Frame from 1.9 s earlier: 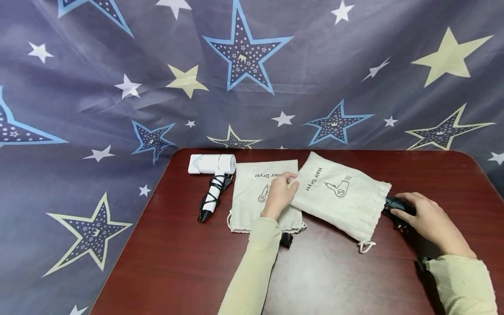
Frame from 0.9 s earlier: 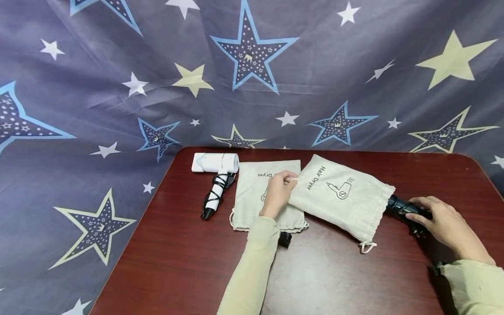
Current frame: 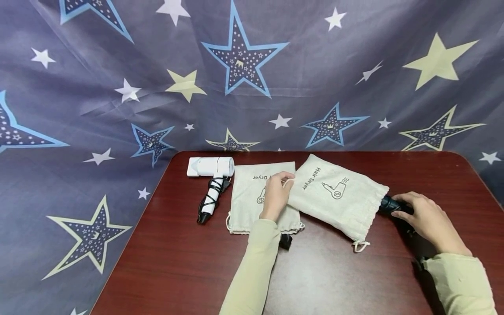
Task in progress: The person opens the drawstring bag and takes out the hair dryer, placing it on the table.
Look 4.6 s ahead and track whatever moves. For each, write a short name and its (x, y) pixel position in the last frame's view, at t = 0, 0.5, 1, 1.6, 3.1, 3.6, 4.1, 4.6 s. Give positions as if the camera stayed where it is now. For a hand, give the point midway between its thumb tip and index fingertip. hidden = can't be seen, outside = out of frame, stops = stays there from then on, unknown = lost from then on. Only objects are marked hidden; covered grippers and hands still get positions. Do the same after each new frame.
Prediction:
cream drawstring hair dryer bag: (337, 196) (336, 196) (337, 198) (337, 198) (337, 199) (338, 198) (339, 199) (323, 193)
dark green hair dryer: (386, 205) (386, 205) (387, 206) (387, 205) (387, 207) (389, 209) (392, 211) (404, 216)
left hand: (287, 178) (286, 178) (286, 178) (285, 176) (284, 177) (284, 177) (284, 176) (276, 172)
right hand: (383, 205) (388, 207) (395, 210) (396, 211) (387, 208) (391, 209) (395, 210) (410, 212)

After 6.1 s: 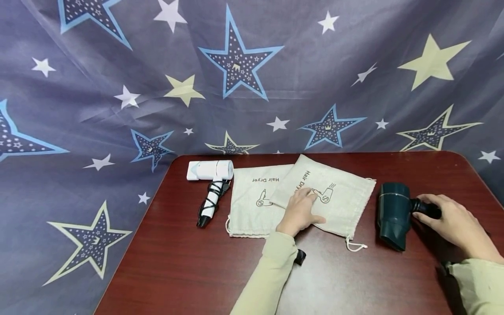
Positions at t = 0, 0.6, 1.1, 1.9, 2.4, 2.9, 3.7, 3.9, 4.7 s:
cream drawstring hair dryer bag: (323, 195) (325, 198) (325, 200) (324, 198) (323, 198) (327, 197) (334, 197) stops
dark green hair dryer: (404, 209) (406, 202) (408, 198) (408, 199) (413, 189) (413, 188) (413, 182) (413, 181) (413, 176)
left hand: (314, 206) (313, 209) (313, 209) (341, 232) (337, 232) (335, 230) (326, 231) (323, 229) (321, 228)
right hand: (407, 205) (414, 201) (417, 199) (429, 207) (433, 202) (432, 202) (425, 199) (423, 198) (417, 195)

